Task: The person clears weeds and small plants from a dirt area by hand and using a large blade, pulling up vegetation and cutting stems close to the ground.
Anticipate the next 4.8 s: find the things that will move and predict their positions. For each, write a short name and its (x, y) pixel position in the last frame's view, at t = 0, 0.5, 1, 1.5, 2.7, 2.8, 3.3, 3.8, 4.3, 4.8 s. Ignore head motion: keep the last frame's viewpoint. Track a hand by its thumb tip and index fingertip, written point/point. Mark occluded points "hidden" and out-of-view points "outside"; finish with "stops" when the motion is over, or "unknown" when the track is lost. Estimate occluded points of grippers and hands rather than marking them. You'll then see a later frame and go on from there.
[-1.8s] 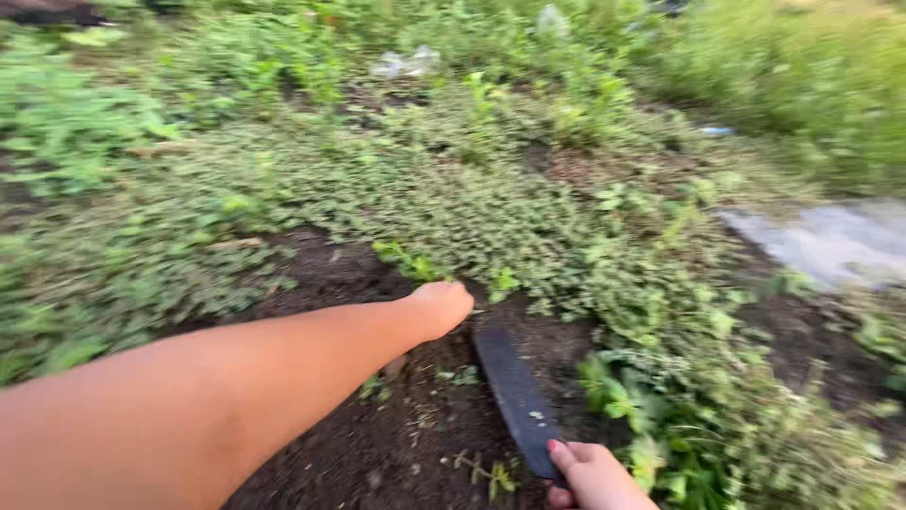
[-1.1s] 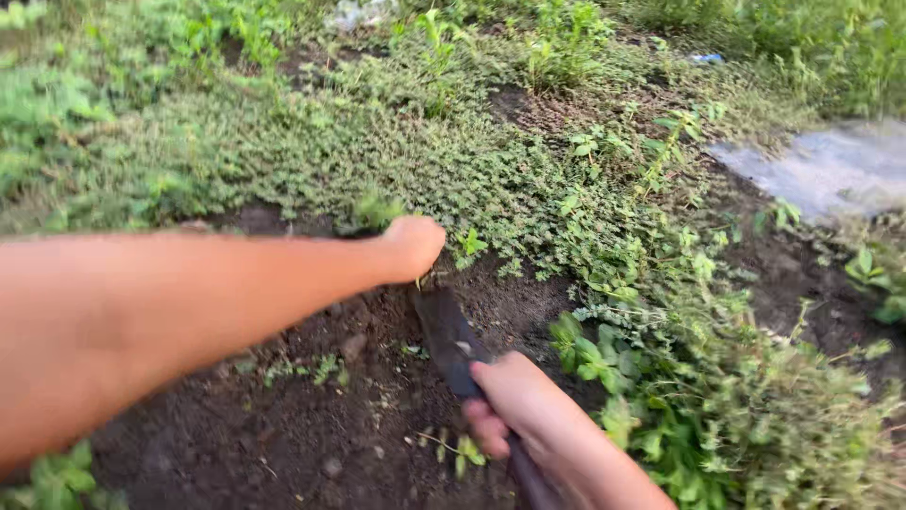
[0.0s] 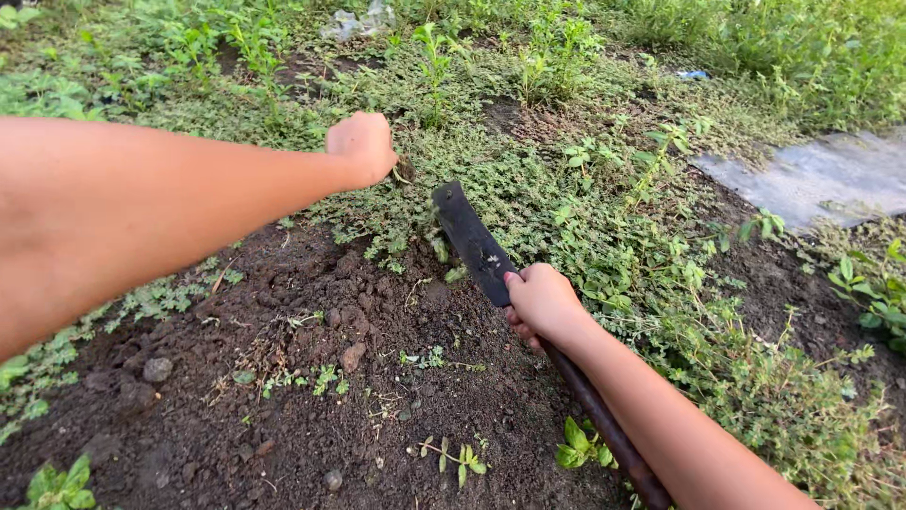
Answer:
long-handled black machete: (498, 280) (516, 282) (520, 250) (515, 258) (426, 289) (473, 265) (530, 286) (543, 333) (497, 386) (504, 360)
bunch of leafy green weeds: (391, 164) (399, 256) (371, 260) (375, 242) (360, 250) (361, 248) (402, 255) (447, 270) (435, 277) (402, 253)
left hand: (393, 158)/(381, 153) (411, 260)/(403, 255) (394, 242)/(370, 243) (389, 219)/(375, 228) (373, 237)/(355, 238) (370, 236)/(355, 237) (426, 239)/(398, 238) (459, 285)/(447, 268) (444, 272)/(430, 272) (417, 231)/(408, 236)
right hand: (507, 276)/(509, 300) (515, 289)/(506, 307) (515, 255)/(502, 271) (500, 263)/(488, 283) (432, 292)/(428, 309) (478, 270)/(470, 290) (531, 291)/(522, 312) (540, 348)/(534, 374) (510, 395)/(509, 418) (504, 378)/(497, 397)

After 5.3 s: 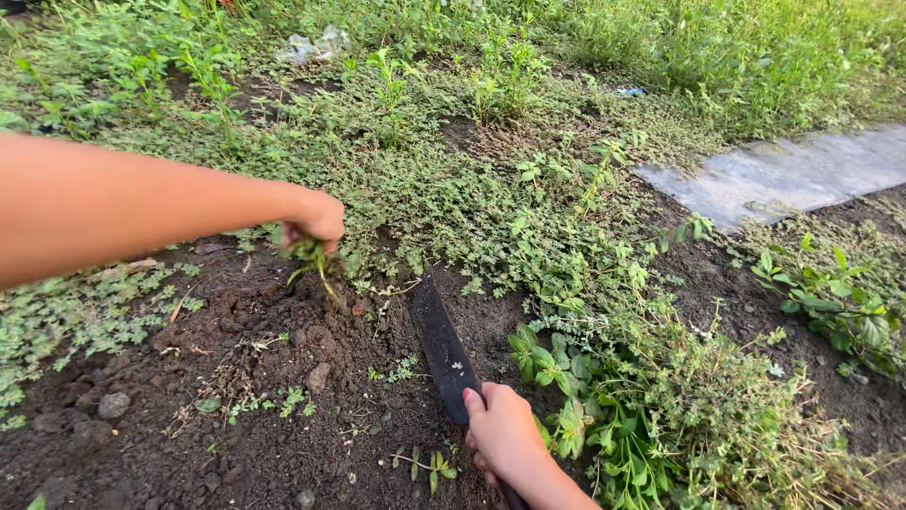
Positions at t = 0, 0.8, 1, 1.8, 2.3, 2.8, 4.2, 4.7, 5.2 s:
long-handled black machete: (457, 381) (443, 386) (445, 354) (368, 292) (393, 298) (394, 283) (379, 277) (403, 280) (398, 254)
bunch of leafy green weeds: (311, 258) (624, 383) (612, 449) hidden hidden hidden hidden hidden hidden
large clump of creeping weeds: hidden hidden hidden hidden hidden (350, 230) (360, 235) (371, 245) (373, 250)
left hand: (324, 246)/(313, 240) (609, 326)/(645, 316) (481, 279)/(477, 283) (334, 277)/(321, 282) (314, 256)/(301, 260) (346, 241)/(328, 240) (348, 216)/(351, 217) (373, 220)/(356, 219) (373, 221)/(373, 222)
right hand: (465, 394)/(467, 414) (447, 401)/(449, 422) (443, 374)/(445, 382) (393, 321)/(381, 338) (423, 333)/(412, 355) (403, 319)/(393, 338) (397, 316)/(389, 340) (405, 300)/(414, 315) (407, 260)/(404, 279)

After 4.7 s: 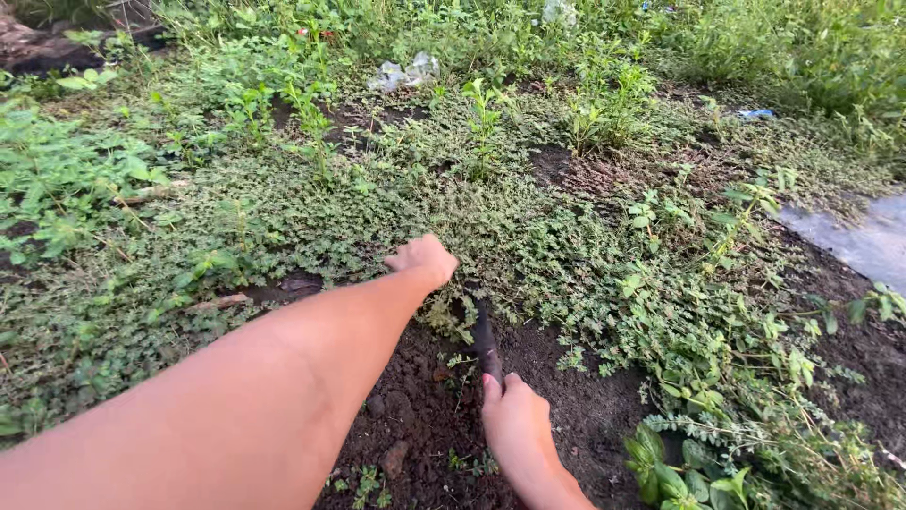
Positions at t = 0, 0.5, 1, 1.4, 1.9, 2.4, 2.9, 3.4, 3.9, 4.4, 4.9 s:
long-handled black machete: (486, 344) (482, 310) (489, 305) (492, 313) (502, 328) (480, 307) (445, 318) (479, 322) (486, 327) (493, 312) (507, 341)
large clump of creeping weeds: (450, 290) (450, 293) (439, 281) (432, 273) (419, 267) (416, 268) (403, 268) (418, 275) (431, 295) (452, 273) (456, 275)
left hand: (454, 262)/(435, 259) (453, 260)/(452, 261) (439, 249)/(436, 247) (438, 245)/(433, 247) (418, 238)/(414, 238) (416, 243)/(409, 242) (408, 254)/(406, 255) (417, 281)/(404, 276) (437, 293)/(418, 276) (469, 273)/(460, 263) (440, 282)/(444, 284)
right hand: (487, 372)/(497, 387) (491, 317)/(487, 342) (498, 310)/(494, 321) (503, 314)/(502, 337) (514, 330)/(517, 352) (486, 308)/(482, 326) (460, 315)/(465, 338) (487, 324)/(490, 347) (497, 331)/(502, 353) (502, 324)/(517, 342) (526, 340)/(545, 374)

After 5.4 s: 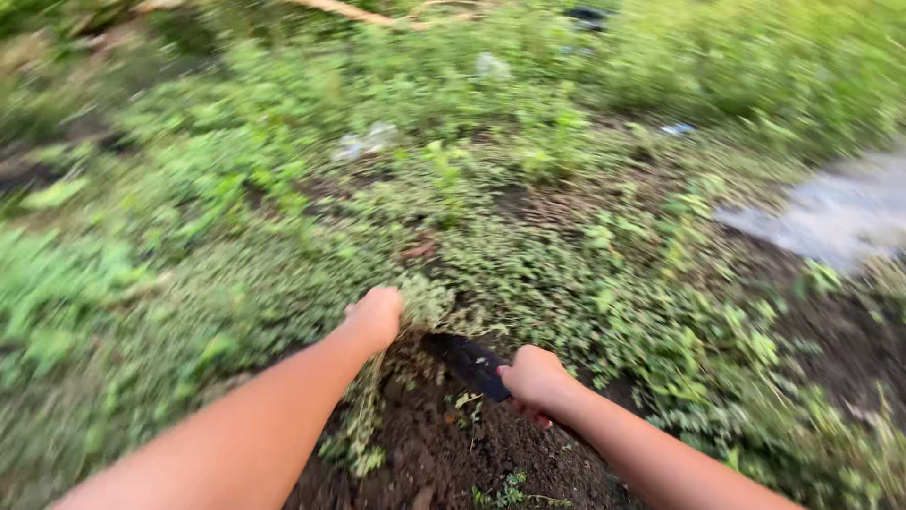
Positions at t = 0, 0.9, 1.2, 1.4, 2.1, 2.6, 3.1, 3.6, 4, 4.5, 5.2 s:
long-handled black machete: (487, 374) (460, 362) (443, 352) (441, 356) (421, 347) (382, 364) (410, 392) (452, 418) (476, 374) (485, 414) (368, 434)
large clump of creeping weeds: (394, 333) (301, 312) (334, 389) (320, 409) (339, 421) (331, 428) (308, 457) (321, 443) (421, 363) (742, 344) hidden
small clump of creeping weeds: hidden hidden hidden hidden hidden hidden hidden hidden hidden (290, 388) (259, 405)
left hand: (387, 320)/(392, 313) (269, 287)/(278, 266) (290, 381)/(285, 367) (275, 401)/(271, 389) (293, 415)/(292, 414) (285, 430)/(262, 420) (321, 426)/(307, 423) (304, 403)/(291, 406) (432, 335)/(411, 318) (709, 368)/(668, 316) (257, 423)/(236, 391)
right hand: (499, 371)/(514, 397) (469, 358)/(473, 378) (450, 357)/(449, 369) (450, 355)/(449, 369) (432, 352)/(438, 373) (398, 373)/(409, 381) (421, 393)/(421, 411) (469, 429)/(472, 438) (485, 382)/(483, 402) (502, 446)/(497, 457) (382, 437)/(385, 460)

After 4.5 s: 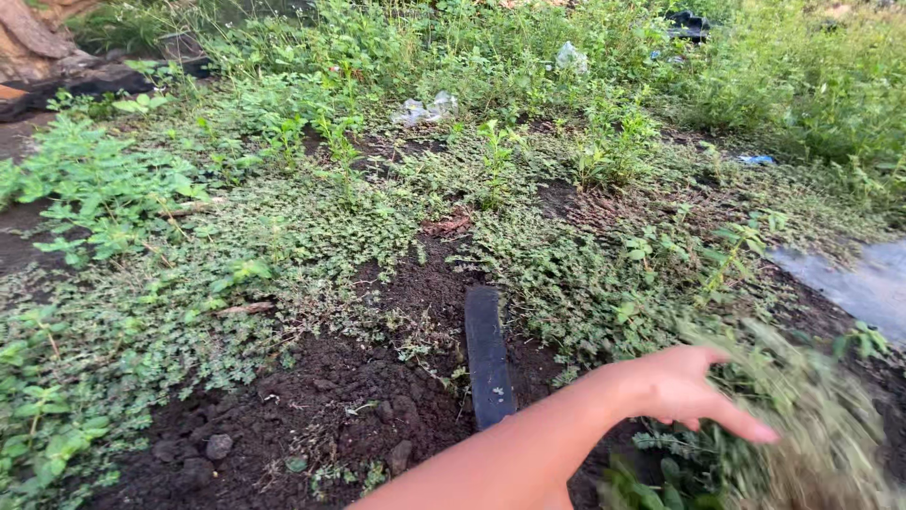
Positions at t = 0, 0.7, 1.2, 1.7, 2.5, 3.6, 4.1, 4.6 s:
long-handled black machete: (493, 397) (379, 375) (440, 395) (430, 337) (352, 403) outside outside outside
small clump of creeping weeds: (323, 309) (290, 315) (303, 321) (733, 346) hidden hidden hidden hidden
left hand: (749, 429)/(716, 364) (284, 331)/(274, 297) (303, 339)/(304, 330) (691, 351)/(691, 325) (210, 376)/(209, 382) outside outside (45, 467)/(21, 437)
right hand: (500, 432)/(491, 440) (392, 382)/(388, 404) (453, 402)/(445, 419) (461, 410)/(453, 425) (362, 410)/(358, 429) outside outside outside

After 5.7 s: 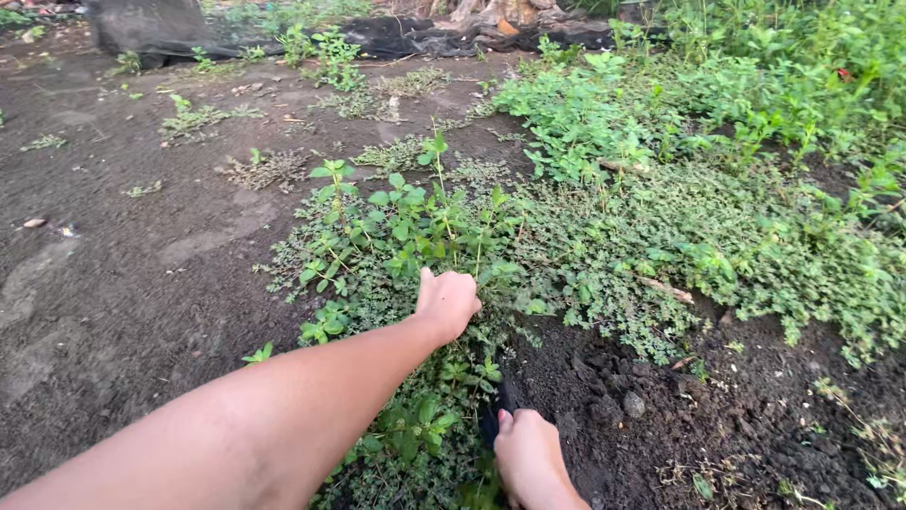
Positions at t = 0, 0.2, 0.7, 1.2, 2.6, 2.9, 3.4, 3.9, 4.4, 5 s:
long-handled black machete: (495, 412) (496, 405) (517, 410) (517, 422) (512, 424) (508, 431) (518, 432) (518, 432) (520, 425) (483, 400)
tuft of small-leaved weeds with roots: (474, 305) (465, 301) (477, 297) (475, 305) (479, 303) (483, 287) (487, 288) (476, 313) (508, 254) (466, 343)
left hand: (475, 307)/(463, 311) (471, 309)/(460, 313) (482, 305)/(454, 309) (487, 330)/(460, 316) (474, 310)/(476, 305) (455, 294)/(458, 296) (455, 275)/(454, 279) (480, 353)/(446, 321) (515, 227)/(475, 222) (469, 331)/(442, 335)
right hand: (505, 416)/(510, 446) (508, 404)/(503, 428) (545, 425)/(529, 451) (529, 435)/(528, 459) (524, 438)/(515, 466) (527, 451)/(522, 466) (531, 449)/(527, 467) (531, 447)/(527, 467) (535, 444)/(529, 464) (491, 411)/(489, 435)

